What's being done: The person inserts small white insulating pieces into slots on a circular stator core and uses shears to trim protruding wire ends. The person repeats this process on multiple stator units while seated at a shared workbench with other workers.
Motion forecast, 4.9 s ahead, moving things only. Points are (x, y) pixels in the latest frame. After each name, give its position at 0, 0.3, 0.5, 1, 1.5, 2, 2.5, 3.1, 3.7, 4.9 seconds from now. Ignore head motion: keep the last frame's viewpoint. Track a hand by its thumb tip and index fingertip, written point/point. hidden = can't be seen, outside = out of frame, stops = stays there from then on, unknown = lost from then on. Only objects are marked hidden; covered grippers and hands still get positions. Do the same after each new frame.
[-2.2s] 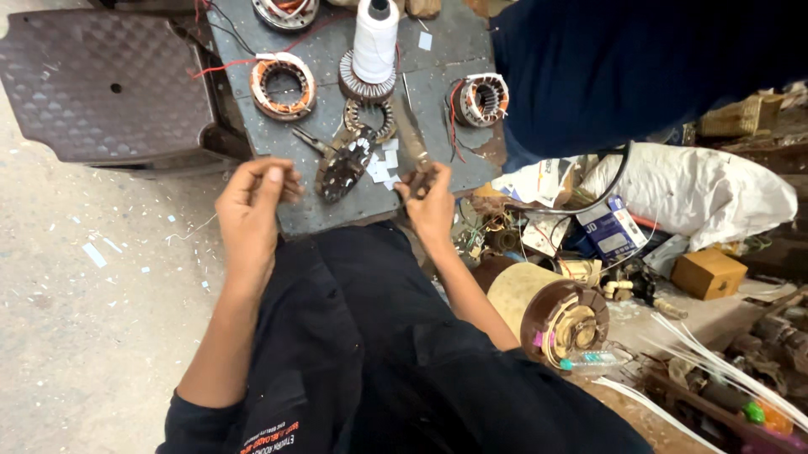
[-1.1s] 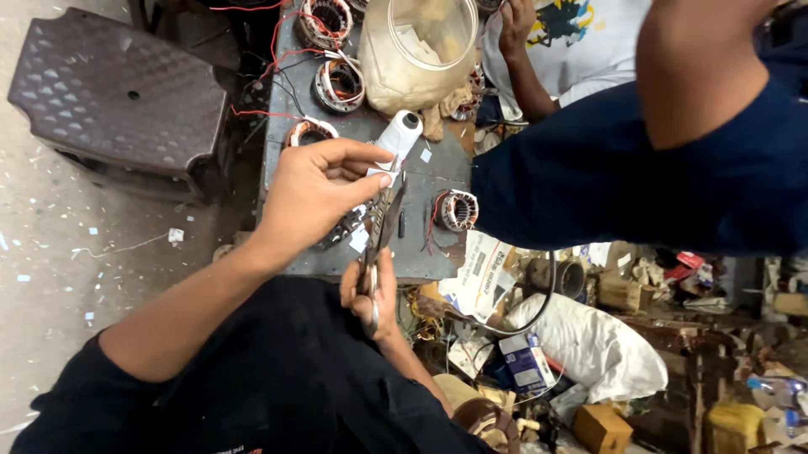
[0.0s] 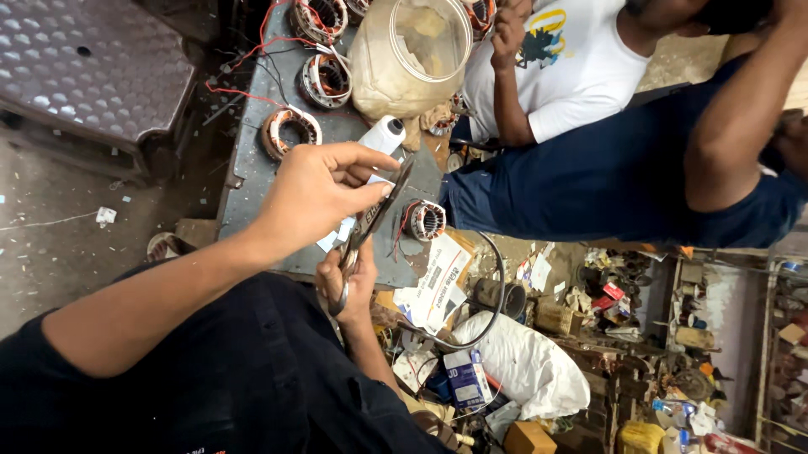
metal shears: (362, 232) (405, 224) (406, 216) (393, 249) (437, 232) stops
small white insulating piece: (383, 183) (365, 200) (359, 204) (346, 214) (333, 223) (325, 230) (350, 215) (336, 208) (336, 212) hidden
left hand: (384, 188)/(392, 165) (358, 203)/(363, 188) (319, 198)/(323, 196) (306, 210)/(313, 210) (319, 223)/(327, 220) (318, 236)/(313, 235) (321, 204)/(321, 191) (322, 208)/(324, 195) (323, 209)/(326, 196) (336, 212)/(333, 192)
right hand: (321, 260)/(350, 219) (364, 254)/(397, 228) (380, 241)/(413, 223) (371, 274)/(398, 249) (335, 234)/(344, 222) (329, 245)/(329, 236) (347, 224)/(356, 215) (336, 213)/(343, 207) (341, 220)/(345, 215) (345, 243)/(351, 234)

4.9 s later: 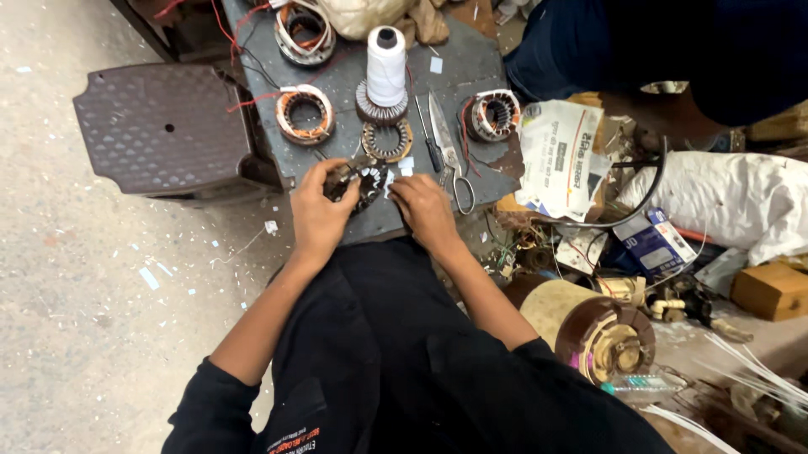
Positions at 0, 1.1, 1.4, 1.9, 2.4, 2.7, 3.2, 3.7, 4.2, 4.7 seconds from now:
metal shears: (448, 155) (440, 143) (440, 153) (449, 171) (385, 224) (360, 224) (365, 211) (445, 177) (437, 162) (437, 162)
small white insulating piece: (390, 184) (369, 167) (366, 166) (366, 171) (354, 141) (349, 147) (349, 153) (363, 187) (362, 170) (351, 180)
left hand: (356, 179)/(342, 162) (360, 175)/(360, 162) (357, 172)/(363, 160) (360, 179)/(364, 168) (359, 149)/(354, 117) (352, 153)/(348, 116) (354, 157)/(350, 120) (358, 200)/(363, 184) (354, 173)/(361, 166) (343, 186)/(345, 176)
right hand: (391, 196)/(392, 185) (421, 165)/(427, 143) (447, 190)/(448, 156) (443, 198)/(461, 156) (397, 246)/(403, 187) (385, 260)/(388, 178) (373, 239)/(390, 180) (441, 191)/(468, 151) (419, 178)/(417, 159) (360, 189)/(356, 173)

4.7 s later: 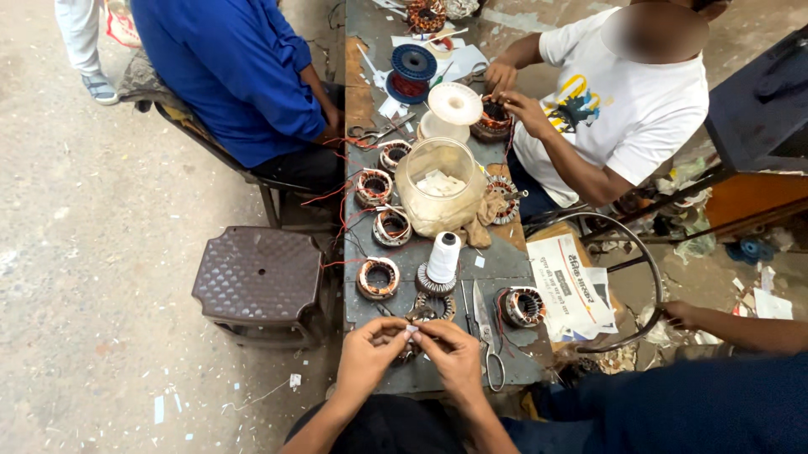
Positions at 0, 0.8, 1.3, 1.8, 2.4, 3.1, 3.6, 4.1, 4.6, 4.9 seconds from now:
small white insulating piece: (412, 329) (432, 327) (421, 342) (420, 332) (418, 333) (418, 331) hidden hidden hidden hidden
left hand: (405, 333)/(408, 326) (386, 330)/(385, 323) (391, 349)/(390, 330) (406, 338)/(411, 322) (407, 338)/(411, 323) (404, 336)/(408, 320) (402, 335)/(406, 322) (398, 337)/(403, 323) stops
right hand: (418, 337)/(417, 325) (437, 333)/(440, 322) (424, 347)/(428, 338) (421, 337)/(425, 331) (419, 336)/(424, 334) (418, 337)/(425, 331) (414, 336)/(420, 329) (412, 339)/(433, 314) (410, 347)/(420, 317) (411, 344)/(416, 310)

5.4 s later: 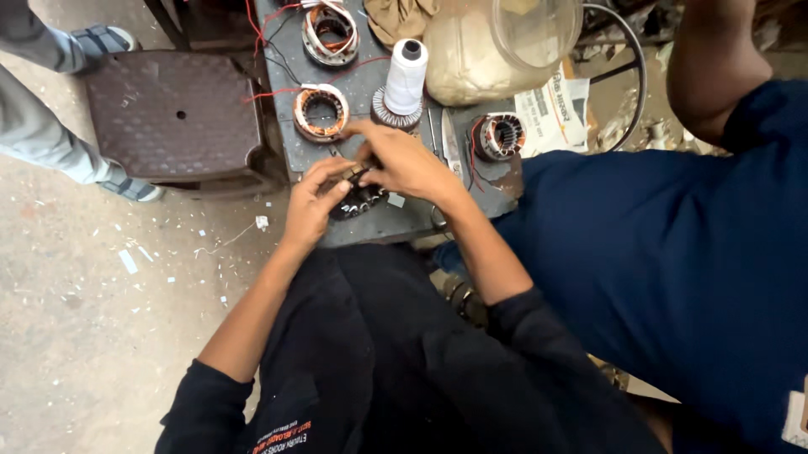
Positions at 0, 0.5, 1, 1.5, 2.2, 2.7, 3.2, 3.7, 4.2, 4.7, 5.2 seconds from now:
metal shears: (453, 161) (453, 161) (453, 161) (453, 161) (453, 161) (453, 161) (453, 161) (453, 161) (460, 159) (465, 162) (417, 205)
dark stator core with shaft: (359, 190) (364, 189) (371, 192) (370, 183) (370, 183) (376, 175) (373, 177) (380, 179) stops
small white insulating piece: hidden hidden hidden hidden (404, 195) (404, 191) (404, 187) (404, 182) (390, 187) (387, 162) (382, 134)
left hand: (348, 183)/(352, 166) (351, 187)/(354, 169) (359, 188)/(362, 170) (371, 188)/(362, 165) (377, 177)/(367, 155) (384, 177)/(373, 152) (384, 172)/(372, 153) (393, 180)/(388, 150) (381, 187)/(387, 176) (375, 165)/(382, 152) (387, 140)/(384, 112)
right hand: (363, 181)/(350, 134) (366, 188)/(372, 148) (380, 182)/(398, 161) (381, 181)/(387, 148) (398, 176)/(397, 143) (401, 202)/(410, 189) (398, 204)/(407, 187) (418, 191)/(420, 179) (444, 191)/(454, 171) (462, 200)/(480, 166) (404, 251)/(413, 192)

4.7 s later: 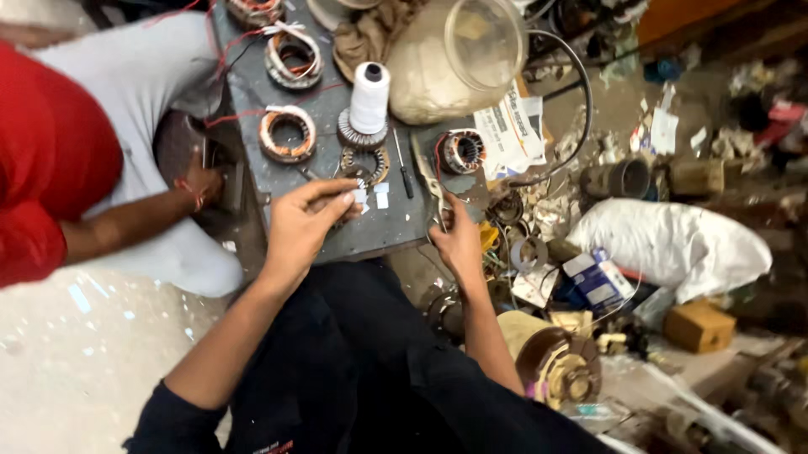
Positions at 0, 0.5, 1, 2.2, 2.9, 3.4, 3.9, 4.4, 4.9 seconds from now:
metal shears: (433, 189) (386, 237) (370, 225) (429, 219) (425, 208) stops
small white insulating piece: (359, 195) (353, 173) (346, 179) (325, 221) (356, 227) (341, 249) (359, 215) (349, 210) (349, 211)
left hand: (347, 199)/(353, 186) (358, 178)/(354, 152) (354, 180)/(346, 147) (316, 220)/(320, 214) (343, 232)/(344, 223) (338, 246)/(335, 246) (327, 213)/(323, 203) (334, 212)/(335, 199) (334, 209)/(337, 198)
right hand: (432, 226)/(447, 193) (378, 281)/(385, 222) (356, 281)/(367, 204) (414, 250)/(440, 216) (360, 232)/(360, 220) (348, 249)/(345, 237) (360, 224)/(363, 211) (351, 214)/(355, 206) (351, 215)/(355, 204)

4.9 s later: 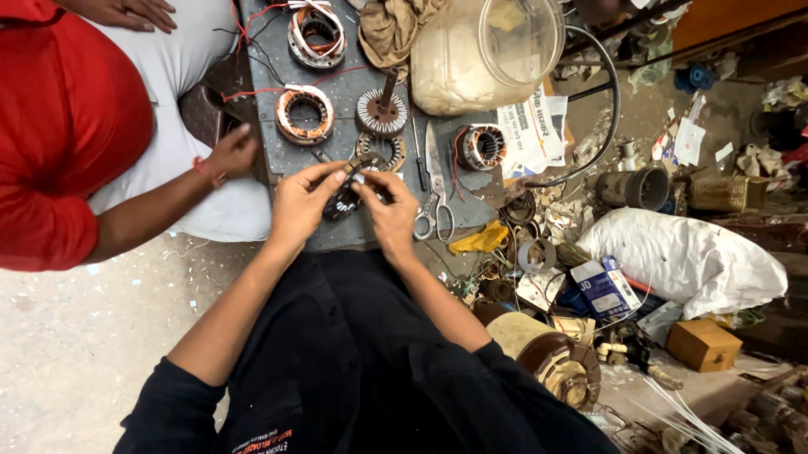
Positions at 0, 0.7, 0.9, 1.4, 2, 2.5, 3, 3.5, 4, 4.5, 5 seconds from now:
metal shears: (437, 184) (437, 184) (437, 184) (437, 184) (437, 184) (452, 187) (455, 196) (382, 231) (375, 222) (438, 188) (431, 185)
dark stator core with shaft: (350, 188) (353, 190) (353, 190) (360, 180) (366, 187) (366, 187) (366, 187) (366, 187) hidden hidden hidden
small white insulating piece: hidden hidden hidden (399, 191) (399, 188) (382, 198) (372, 170) (364, 167) (354, 173) (362, 184) (383, 189)
left hand: (342, 175)/(347, 164) (344, 178)/(347, 167) (349, 185)/(347, 166) (364, 178)/(352, 157) (379, 203)/(372, 169) (375, 199)/(381, 191) (365, 172)/(370, 156) (369, 170)/(366, 141) (365, 178)/(360, 146) (361, 189)/(365, 173) (379, 192)/(385, 187)
right hand: (360, 184)/(364, 173) (364, 183)/(368, 176) (367, 180)/(369, 175) (403, 186)/(411, 173) (405, 195)/(406, 180) (435, 231)/(458, 198) (440, 233)/(456, 193) (367, 257)/(362, 227) (351, 263)/(377, 195) (422, 223)/(445, 184) (436, 198)/(438, 177)

